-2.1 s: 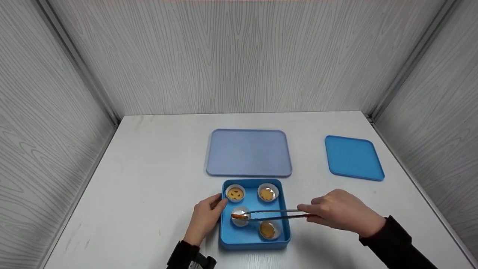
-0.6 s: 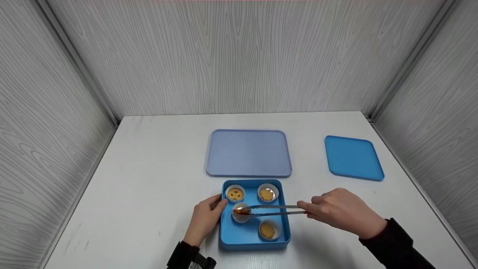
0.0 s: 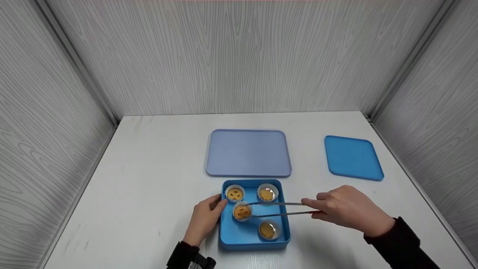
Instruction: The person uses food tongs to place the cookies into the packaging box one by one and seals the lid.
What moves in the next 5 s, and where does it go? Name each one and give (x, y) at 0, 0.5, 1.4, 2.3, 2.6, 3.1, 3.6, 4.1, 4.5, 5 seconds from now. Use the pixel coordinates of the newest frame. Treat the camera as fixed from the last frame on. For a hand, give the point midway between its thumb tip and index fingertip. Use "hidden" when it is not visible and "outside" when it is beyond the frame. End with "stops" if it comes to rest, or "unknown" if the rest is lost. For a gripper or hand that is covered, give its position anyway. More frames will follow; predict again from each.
metal tongs with red handles: (290, 209) (307, 188) (319, 157) (312, 179) (310, 183) stops
right hand: (305, 208) (321, 190) (329, 175) (314, 180) (307, 183) (324, 171) (348, 170) (353, 176) stops

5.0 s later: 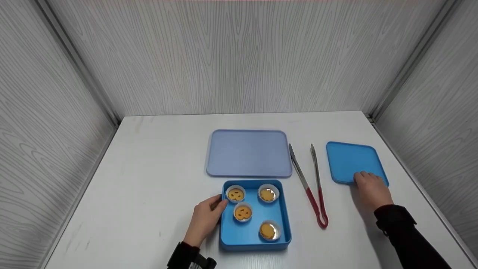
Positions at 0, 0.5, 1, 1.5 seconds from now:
blue square box lid: (356, 164) (358, 157) (358, 149) (352, 152)
right hand: (356, 179) (359, 163) (363, 152) (360, 144)

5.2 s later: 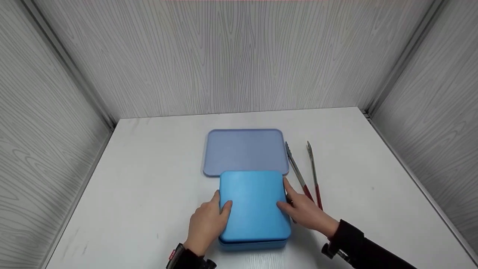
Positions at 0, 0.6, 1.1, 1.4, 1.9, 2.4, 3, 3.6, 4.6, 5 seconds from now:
left hand: (221, 193) (220, 197) (219, 198) (218, 198) (217, 197) (217, 198) (224, 194) (252, 229) stops
right hand: (277, 185) (275, 188) (273, 190) (272, 193) (271, 194) (271, 194) (271, 190) (261, 186) (259, 191) (256, 201)

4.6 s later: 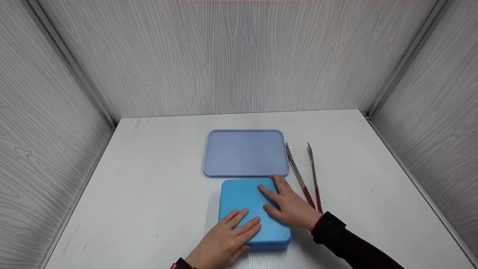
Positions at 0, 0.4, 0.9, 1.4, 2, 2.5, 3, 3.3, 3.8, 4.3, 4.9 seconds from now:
left hand: (253, 233) (253, 233) (254, 230) (254, 230) (251, 222) (224, 190) (229, 200) (242, 221) (244, 225) (244, 225) (241, 219)
right hand: (259, 192) (256, 202) (260, 195) (258, 183) (259, 181) (277, 180) (280, 190) (272, 208) (266, 228) (266, 229) (277, 210)

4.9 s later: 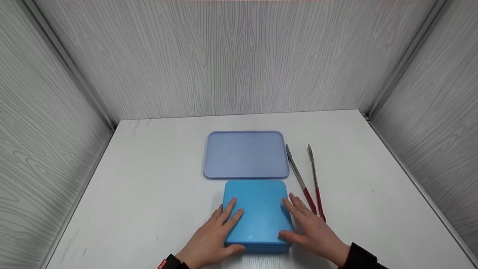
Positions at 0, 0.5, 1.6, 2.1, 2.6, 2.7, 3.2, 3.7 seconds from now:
left hand: (241, 222) (242, 222) (242, 225) (240, 226) (240, 225) (240, 224) (237, 216) (235, 208)
right hand: (277, 213) (272, 223) (275, 230) (274, 233) (275, 207) (275, 199) (265, 202) (265, 203)

